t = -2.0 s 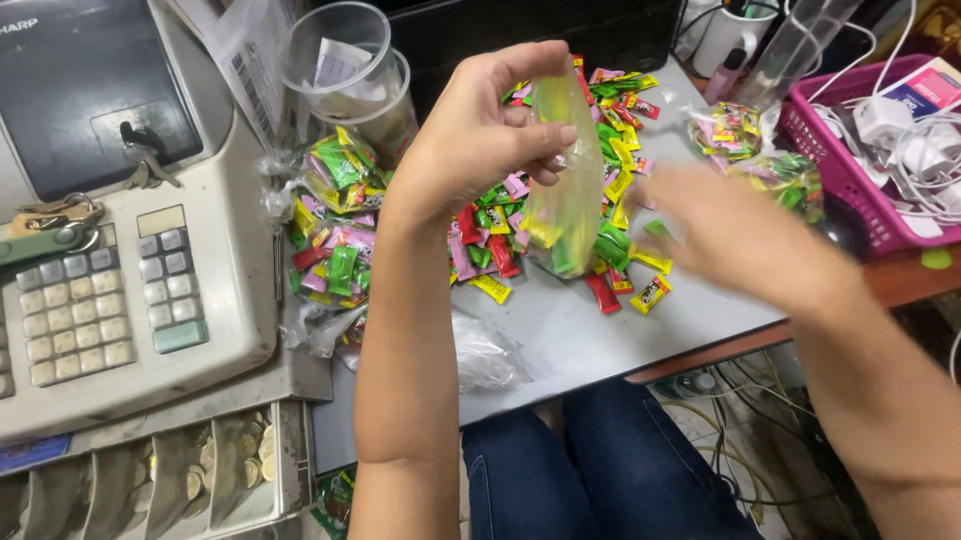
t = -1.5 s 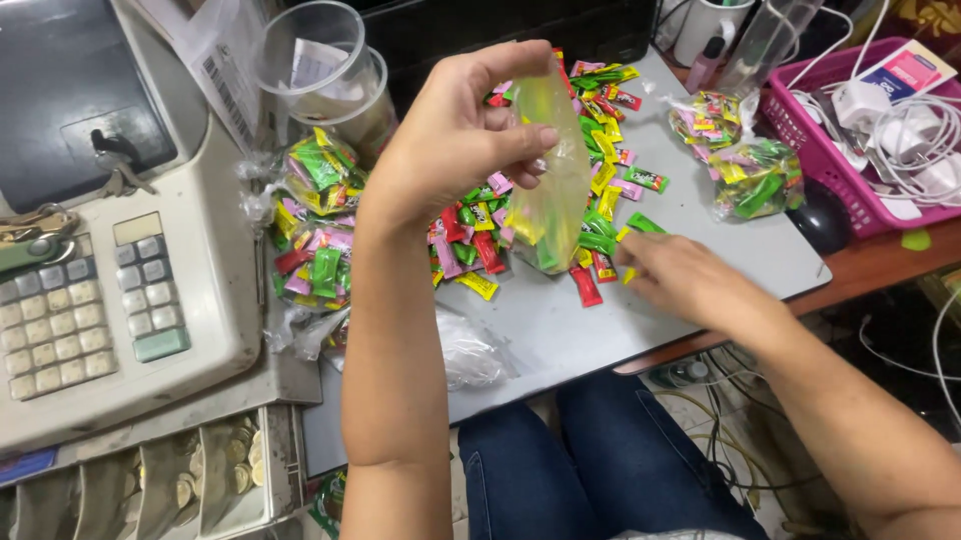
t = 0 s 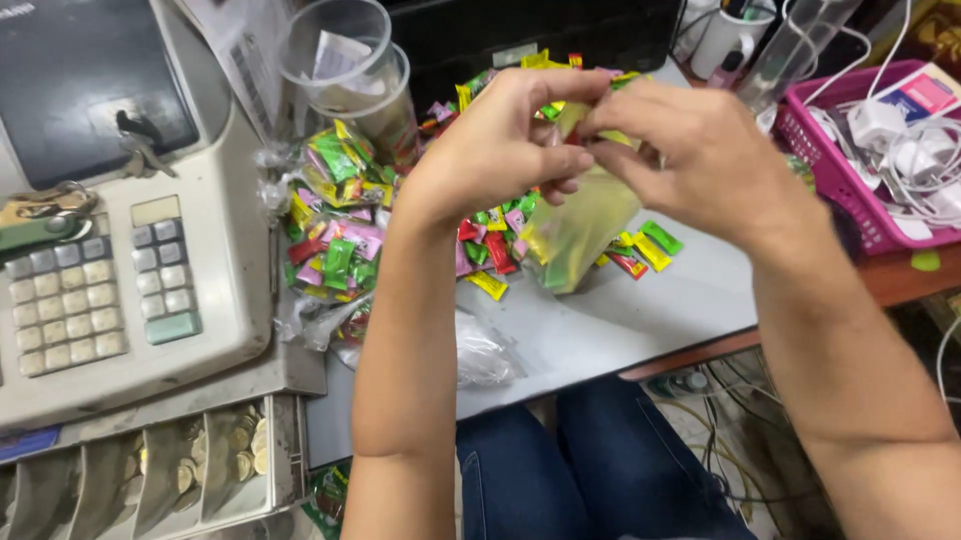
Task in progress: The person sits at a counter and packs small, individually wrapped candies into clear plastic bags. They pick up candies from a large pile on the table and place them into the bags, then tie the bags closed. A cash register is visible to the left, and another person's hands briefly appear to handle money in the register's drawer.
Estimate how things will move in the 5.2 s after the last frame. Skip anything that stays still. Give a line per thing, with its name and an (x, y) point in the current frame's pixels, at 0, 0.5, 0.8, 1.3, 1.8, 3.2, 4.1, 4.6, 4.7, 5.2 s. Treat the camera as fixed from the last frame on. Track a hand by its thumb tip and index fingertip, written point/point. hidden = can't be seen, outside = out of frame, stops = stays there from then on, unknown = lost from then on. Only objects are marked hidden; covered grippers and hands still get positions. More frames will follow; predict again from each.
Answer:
clear plastic candy bag: (578, 218) (594, 187) (583, 204) (578, 204) (591, 198) (582, 199) (617, 231) (595, 393) (588, 423) (576, 465)
green and yellow wrapped candies: (656, 245) (645, 246) (705, 198) hidden hidden hidden hidden hidden hidden hidden
left hand: (593, 163)/(616, 89) (599, 154)/(610, 69) (577, 155)/(597, 117) (578, 159)/(589, 92) (577, 159)/(590, 90) (586, 156)/(594, 90) (601, 168)/(591, 176) (599, 381)/(633, 355) (593, 423)/(613, 389) (600, 478)/(626, 496)
right hand: (592, 151)/(585, 134) (659, 255)/(635, 237) (678, 206)/(673, 196) (595, 139)/(581, 87) (643, 203)/(646, 196) (678, 92)/(706, 79) (623, 161)/(641, 164) (713, 470)/(737, 499) (736, 443)/(739, 485) (683, 470)/(654, 439)

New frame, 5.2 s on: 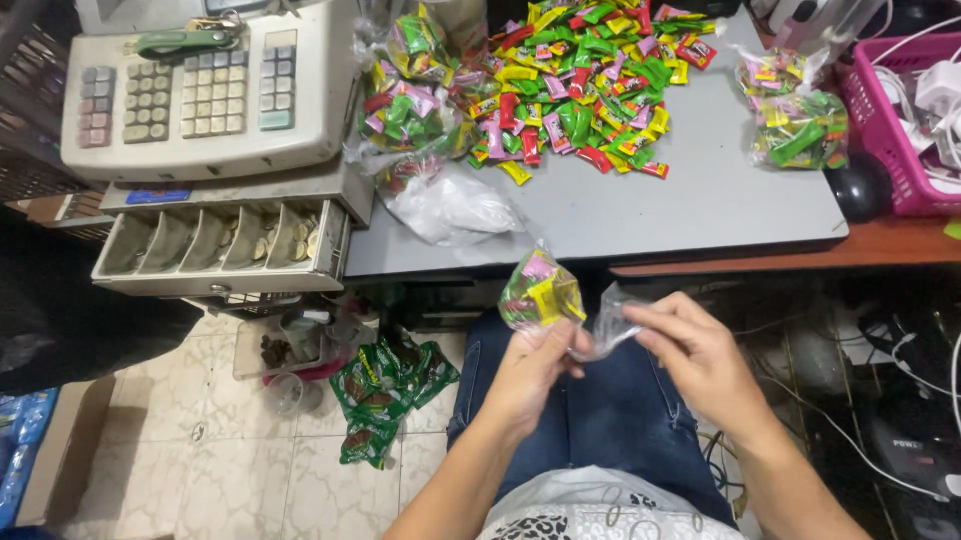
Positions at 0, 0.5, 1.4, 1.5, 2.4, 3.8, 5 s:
clear plastic candy bag: (548, 300) (604, 380) (577, 362) (578, 359) (608, 351) (728, 111) (728, 111)
left hand: (568, 323)/(586, 345) (586, 350)/(596, 352) (569, 350)/(567, 350) (574, 352)/(570, 356) (595, 325)/(591, 324) (477, 225)/(474, 190) (486, 234)/(485, 217)
right hand: (642, 337)/(624, 308) (629, 347)/(616, 353) (578, 358)/(587, 344) (574, 353)/(577, 349) (594, 345)/(597, 325) (492, 224)/(476, 202) (499, 248)/(499, 226)

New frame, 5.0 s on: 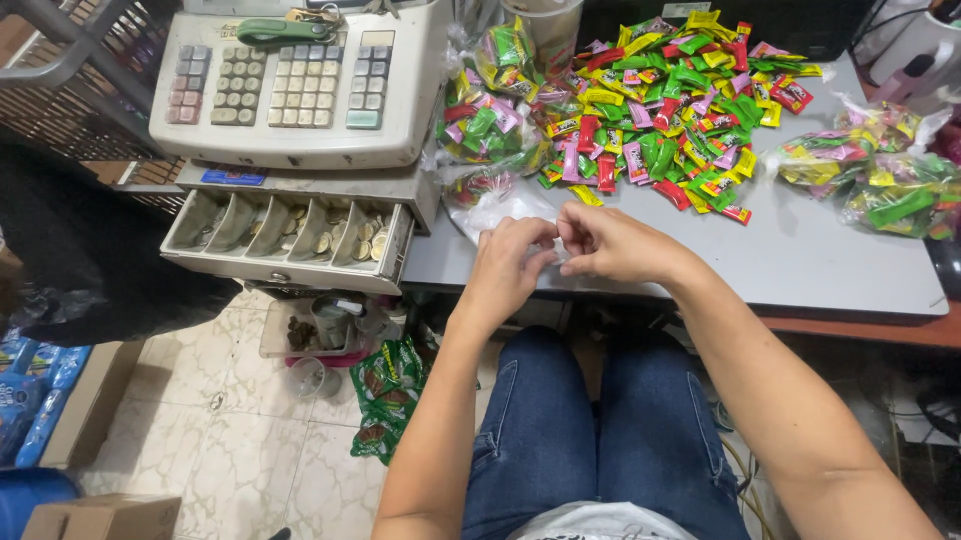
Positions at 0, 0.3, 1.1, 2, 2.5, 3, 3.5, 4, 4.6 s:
clear plastic candy bag: hidden (558, 240) (604, 207) (664, 448) (634, 462) (631, 413) (662, 322) (682, 254) (679, 248)
left hand: (555, 257)/(557, 239) (539, 244)/(547, 232) (537, 237)/(533, 224) (656, 436)/(639, 375) (645, 436)/(615, 402) (605, 427)/(640, 424) (651, 281)/(684, 299) (677, 188)/(713, 173) (687, 195)/(705, 150)
right hand: (566, 272)/(569, 249) (570, 265)/(579, 249) (682, 207)/(680, 210) (673, 465)/(678, 400) (653, 442)/(669, 440) (671, 421)/(634, 394) (731, 205)/(704, 194) (746, 170)/(735, 160) (724, 197)/(703, 200)

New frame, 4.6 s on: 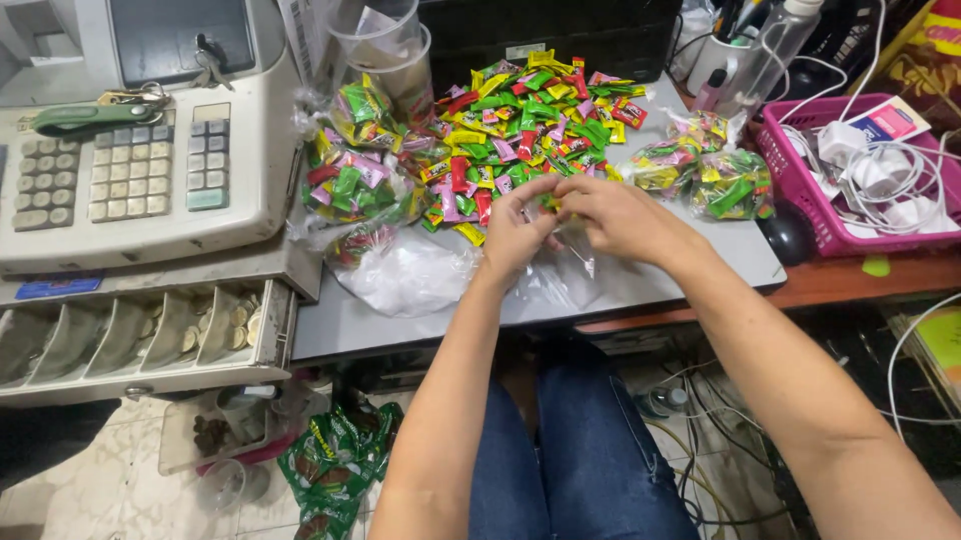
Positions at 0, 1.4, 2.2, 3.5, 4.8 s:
clear plastic candy bag: (559, 267) (552, 261) (553, 263) (551, 195) (534, 218)
left hand: (553, 217)/(559, 175) (557, 212)/(551, 171) (554, 216)/(550, 172) (554, 207)/(554, 149) (534, 197)/(516, 154)
right hand: (580, 215)/(564, 221) (554, 213)/(552, 196) (566, 203)/(568, 196) (602, 72)/(621, 59) (535, 160)/(520, 150)

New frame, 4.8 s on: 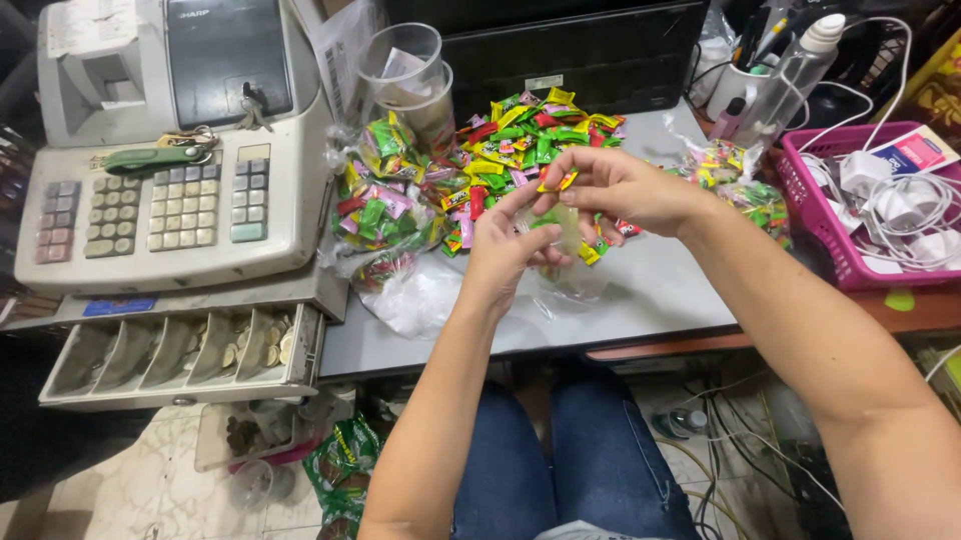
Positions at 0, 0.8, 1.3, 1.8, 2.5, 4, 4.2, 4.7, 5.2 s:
clear plastic candy bag: (559, 247) (577, 225) (558, 240) (553, 242) (576, 237) (553, 257) (550, 253) (554, 238) (554, 239)
red wrapped candy: hidden hidden hidden (657, 284) (625, 178) hidden hidden hidden hidden
yellow wrapped candy: hidden hidden hidden hidden hidden (639, 256) (639, 256) (639, 256) (646, 275)
left hand: (559, 229)/(543, 187) (580, 226)/(570, 158) (566, 231)/(557, 178) (566, 224)/(551, 171) (586, 227)/(574, 172) (577, 231)/(573, 186) (563, 231)/(545, 170) (556, 232)/(545, 172) (556, 240)/(545, 175)
right hand: (560, 197)/(547, 188) (617, 239)/(625, 233) (656, 186)/(638, 184) (576, 184)/(558, 154) (629, 177)/(647, 153) (557, 191)/(551, 181) (565, 179)/(552, 138) (614, 206)/(615, 189) (635, 280)/(631, 260)

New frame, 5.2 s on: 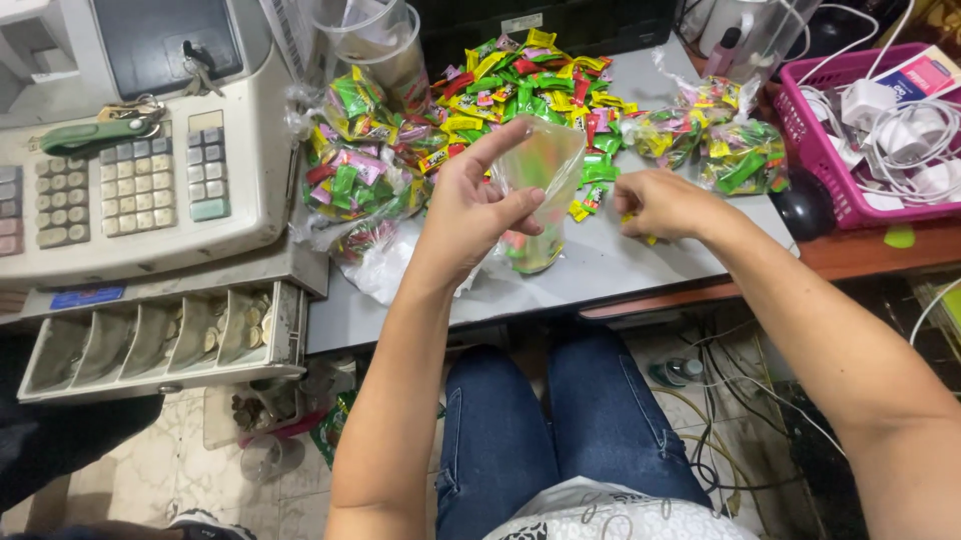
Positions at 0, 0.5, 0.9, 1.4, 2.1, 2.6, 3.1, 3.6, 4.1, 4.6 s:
clear plastic candy bag: (538, 195) (540, 204) (539, 204) (527, 224) (532, 208) (531, 208) (521, 216) (525, 215) (518, 214) (516, 208)
green wrapped candy: hidden hidden hidden hidden hidden (630, 67) (558, 135) hidden hidden hidden
left hand: (539, 196)/(525, 124) (534, 203)/(517, 132) (544, 207)/(527, 132) (553, 194)/(532, 133) (534, 192)/(514, 125) (539, 189)/(519, 129) (537, 189)/(516, 129) (531, 190)/(509, 127) (527, 190)/(509, 129) (514, 193)/(488, 132)
right hand: (627, 233)/(623, 213) (569, 138)/(568, 102) (603, 209)/(602, 200) (537, 182)/(531, 155) (597, 147)/(586, 128) (623, 80)/(612, 50) (560, 150)/(521, 137) (532, 146)/(496, 101) (472, 118)/(455, 103) (561, 214)/(565, 179)

